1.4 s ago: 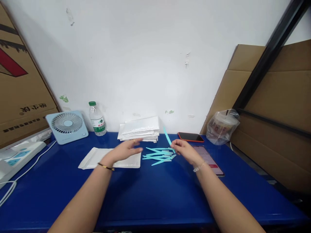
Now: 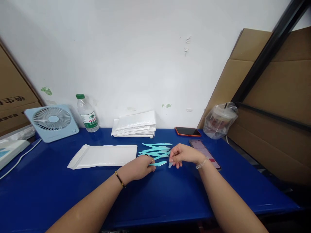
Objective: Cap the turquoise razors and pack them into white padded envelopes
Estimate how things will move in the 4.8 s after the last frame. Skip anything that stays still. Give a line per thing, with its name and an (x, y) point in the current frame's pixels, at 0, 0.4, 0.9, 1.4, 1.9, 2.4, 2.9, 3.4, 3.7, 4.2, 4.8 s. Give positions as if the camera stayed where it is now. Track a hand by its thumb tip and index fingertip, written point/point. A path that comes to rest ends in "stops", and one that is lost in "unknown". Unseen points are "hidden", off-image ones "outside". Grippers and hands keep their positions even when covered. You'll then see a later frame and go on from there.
turquoise razor: (157, 164) (156, 172) (156, 172) (156, 172) (156, 172) (156, 172) (160, 162) (156, 162) stops
clear plastic razor cap: (171, 164) (175, 170) stops
left hand: (157, 167)/(154, 172) (155, 158)/(158, 153) (152, 162)/(151, 164) (154, 158)/(155, 156) (151, 156)/(152, 154) (152, 158)/(152, 153) (156, 157)/(157, 151) (148, 147)/(146, 150) (148, 149)/(150, 147) (149, 149)/(148, 148) (145, 145)/(145, 148)
right hand: (170, 162)/(171, 163) (165, 159)/(166, 156) (171, 159)/(173, 158) (170, 158)/(171, 155) (164, 158)/(166, 157) (170, 145)/(169, 146) (167, 148)/(167, 148) (167, 147)/(167, 148) (166, 148)/(166, 148) (166, 151)/(165, 150) (164, 149)/(167, 150)

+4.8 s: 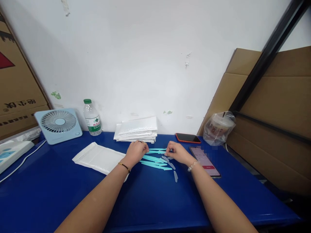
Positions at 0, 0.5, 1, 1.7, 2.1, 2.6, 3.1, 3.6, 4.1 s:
left hand: (147, 150)/(147, 152) (149, 156)/(149, 155) (150, 154)/(148, 156) (151, 152)/(151, 152) (149, 150)/(150, 151) (152, 149)/(153, 141) (148, 145)/(148, 151) stops
right hand: (165, 154)/(168, 155) (165, 161)/(165, 160) (168, 156)/(169, 157) (163, 152)/(163, 153) (171, 147)/(170, 148) (166, 149)/(167, 150) (171, 146)/(170, 143) (167, 147)/(166, 147) (168, 147)/(167, 146)

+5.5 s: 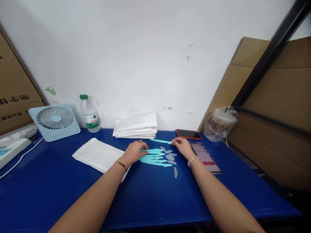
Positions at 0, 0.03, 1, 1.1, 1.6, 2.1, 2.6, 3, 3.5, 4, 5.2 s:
left hand: (147, 152)/(147, 151) (147, 152)/(147, 152) (145, 147)/(144, 149) (145, 146)/(144, 149) (146, 146)/(145, 149) (151, 147)/(151, 144) (147, 153)/(146, 154) (147, 154)/(145, 155) (146, 149)/(145, 151) (146, 147)/(143, 148) (146, 152)/(145, 154)
right hand: (172, 140)/(172, 143) (172, 141)/(172, 143) (166, 147)/(166, 148) (167, 145)/(166, 145) (164, 143)/(164, 146) (164, 147)/(163, 149) (166, 148)/(163, 147) (168, 150)/(167, 151) (168, 150)/(167, 151) (168, 144)/(166, 142) (168, 153)/(168, 153)

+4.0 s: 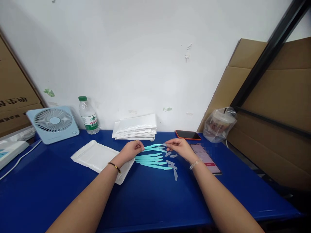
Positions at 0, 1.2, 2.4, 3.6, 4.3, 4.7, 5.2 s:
clear plastic razor cap: (170, 162) (170, 162) (170, 162) (170, 162) (165, 149) stops
left hand: (146, 148)/(143, 150) (146, 154)/(145, 155) (146, 156)/(146, 158) (148, 159)/(147, 158) (146, 151)/(145, 153) stops
right hand: (168, 145)/(166, 143) (168, 154)/(168, 154) (173, 154)/(168, 152) (170, 160)/(171, 159) (167, 149)/(167, 148) stops

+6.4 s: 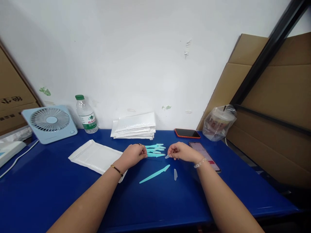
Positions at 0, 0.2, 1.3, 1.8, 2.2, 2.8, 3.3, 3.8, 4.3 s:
turquoise razor: (155, 174) (155, 174) (155, 174) (157, 165) (152, 160) (157, 154) (156, 154) (157, 152) (156, 151)
clear plastic razor cap: (175, 174) (175, 174) (175, 174) (171, 174) (166, 165) (166, 154) (164, 154) (166, 151) (164, 150)
clear plastic razor cap: (169, 156) (166, 154) (163, 151) hidden hidden hidden hidden hidden hidden
left hand: (147, 156)/(145, 157) (147, 155)/(145, 157) (148, 152)/(148, 152) (152, 167)/(152, 167) (145, 160)/(146, 162) (147, 156)/(147, 157) (147, 156)/(147, 157) (148, 153)/(149, 155) (148, 151)/(148, 153)
right hand: (170, 157)/(169, 157) (168, 155)/(167, 156) (163, 152)/(162, 152) (177, 176)/(174, 173) (173, 168)/(172, 167) (174, 157)/(171, 157) (172, 158)/(169, 157) (167, 152)/(168, 151) (167, 151)/(168, 150)

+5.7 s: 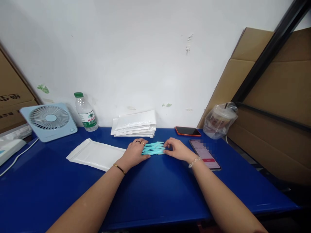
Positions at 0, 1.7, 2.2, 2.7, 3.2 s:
white padded envelope: (97, 155) (104, 158) (115, 146) (160, 197) (158, 193)
bunch of turquoise razors: (154, 149) (175, 147) (197, 132) hidden hidden
left hand: (150, 155)/(150, 143) (83, 145)/(72, 147) (95, 120)/(96, 122) (147, 154)/(158, 132) (164, 174)/(171, 144)
right hand: (164, 152)/(164, 147) (163, 139)/(162, 144) (175, 119)/(169, 129) (171, 110)/(164, 124) (167, 117)/(164, 131)

